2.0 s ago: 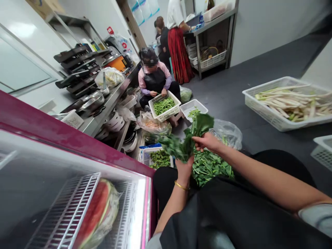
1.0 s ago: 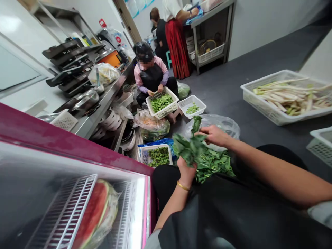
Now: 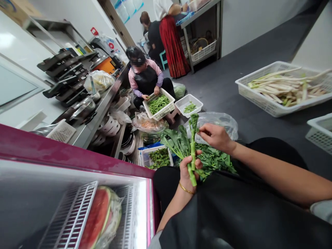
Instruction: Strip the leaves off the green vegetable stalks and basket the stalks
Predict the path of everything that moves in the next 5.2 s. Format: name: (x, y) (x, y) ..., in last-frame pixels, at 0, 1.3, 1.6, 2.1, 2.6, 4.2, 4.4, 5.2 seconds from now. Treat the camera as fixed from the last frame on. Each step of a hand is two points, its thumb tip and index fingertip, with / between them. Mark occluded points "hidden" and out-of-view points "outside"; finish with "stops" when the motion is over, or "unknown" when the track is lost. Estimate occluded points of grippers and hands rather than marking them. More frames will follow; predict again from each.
green vegetable stalk: (193, 143) (199, 136) (182, 147) (175, 150) hidden hidden hidden hidden
green vegetable stalk: hidden hidden hidden hidden hidden (185, 149) (186, 150) (191, 151)
leafy green vegetable stalks: (182, 149) (184, 157) (173, 154) (165, 156) (207, 137) (172, 150) (172, 154) (177, 153)
left hand: (191, 157)/(198, 155) (198, 159)/(195, 159) (183, 158)/(188, 158) (178, 163)/(183, 162) (220, 147)/(217, 150) (186, 150)/(189, 155) (188, 156)/(188, 157) (188, 152)/(193, 157)
right hand: (197, 134)/(200, 137) (195, 129)/(205, 136) (189, 141)/(195, 144) (174, 152)/(175, 153) (325, 114)/(311, 133) (195, 163)/(196, 166) unknown

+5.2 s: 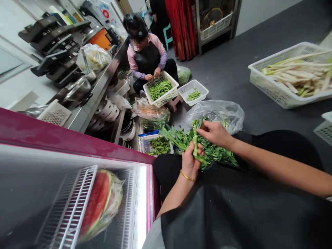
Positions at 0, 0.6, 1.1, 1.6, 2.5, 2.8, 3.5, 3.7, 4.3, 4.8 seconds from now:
green vegetable stalk: (196, 139) (202, 139) (230, 131) hidden hidden hidden hidden hidden hidden hidden
green vegetable stalk: hidden hidden hidden (215, 139) (187, 147) (193, 146) (186, 147) (192, 146) (195, 145) (195, 145)
leafy green vegetable stalks: (180, 140) (184, 139) (202, 135) (209, 125) (177, 142) (182, 137) (175, 141) (177, 140) (188, 140) (185, 143)
left hand: (193, 140)/(197, 145) (200, 141)/(200, 143) (212, 140)/(216, 141) (218, 144)/(226, 144) (189, 141)/(188, 143) (194, 142)/(192, 142) (188, 141)/(185, 139) (193, 143)/(189, 141) (194, 141)/(198, 145) (194, 140)/(195, 145)
right hand: (196, 134)/(203, 138) (200, 131)/(207, 137) (233, 123)/(231, 129) (229, 135)/(229, 141) (194, 145)/(196, 147) (191, 137)/(197, 140) (200, 148)/(206, 148) (186, 134)/(193, 138) (200, 139)/(198, 138) (200, 143)/(204, 146)

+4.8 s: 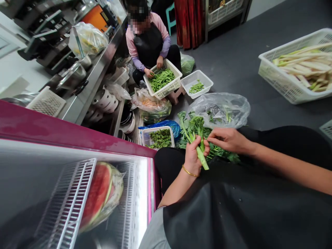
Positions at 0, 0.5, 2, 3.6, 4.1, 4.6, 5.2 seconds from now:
green vegetable stalk: (200, 140) (195, 141) (190, 141) hidden hidden hidden hidden
leafy green vegetable stalks: (189, 137) (187, 138) hidden (195, 128) (192, 134) (194, 131) (197, 137)
right hand: (207, 138)/(210, 140) (204, 147)/(209, 151) (181, 137)/(182, 136) (201, 136)/(206, 140) (193, 127)/(199, 135) (198, 125)/(203, 133) (207, 136)/(205, 136)

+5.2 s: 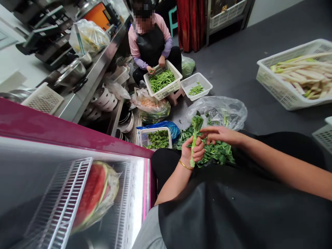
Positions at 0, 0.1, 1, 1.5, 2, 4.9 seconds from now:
leafy green vegetable stalks: (195, 140) (200, 141) (202, 137) (200, 143) (201, 144) hidden
clear plastic bag: (217, 113) (217, 113) (217, 113) (217, 113) (217, 113) (212, 107)
left hand: (194, 136)/(196, 145) (199, 135)/(203, 144) (205, 135)/(202, 139) (197, 134)/(198, 136) (201, 132)/(203, 137) (205, 111)/(206, 110)
right hand: (205, 139)/(202, 140) (199, 127)/(201, 134) (200, 128)/(205, 134) (199, 132)/(204, 134) (199, 128)/(207, 132) (222, 123)/(219, 118)

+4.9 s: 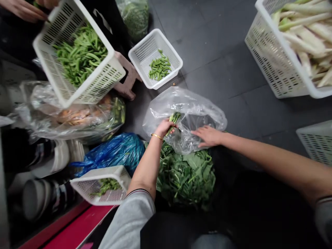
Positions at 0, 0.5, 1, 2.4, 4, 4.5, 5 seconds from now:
green vegetable stalk: (173, 122) (142, 151) outside (152, 240) hidden hidden hidden
clear plastic bag: (186, 118) (189, 137) (164, 184) (191, 143) stops
left hand: (176, 125)/(176, 122) (146, 150)/(145, 146) outside outside/(159, 231) unknown
right hand: (200, 143)/(195, 131) (196, 165)/(189, 150) (212, 210)/(214, 168) (167, 240)/(176, 214) unknown

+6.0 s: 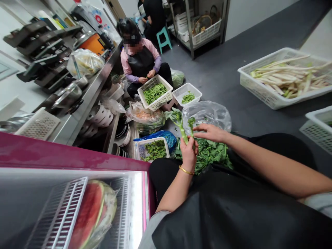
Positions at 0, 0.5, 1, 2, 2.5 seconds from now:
green vegetable stalk: (181, 127) (203, 125) (191, 133) (200, 131) (202, 134)
left hand: (191, 135)/(190, 136) (210, 136)/(207, 138) (190, 134)/(194, 138) (203, 138)/(198, 141) (201, 137)/(208, 142)
right hand: (193, 136)/(193, 131) outside/(315, 110) (200, 150)/(203, 151) (198, 128)/(204, 133) (203, 128)/(207, 133)

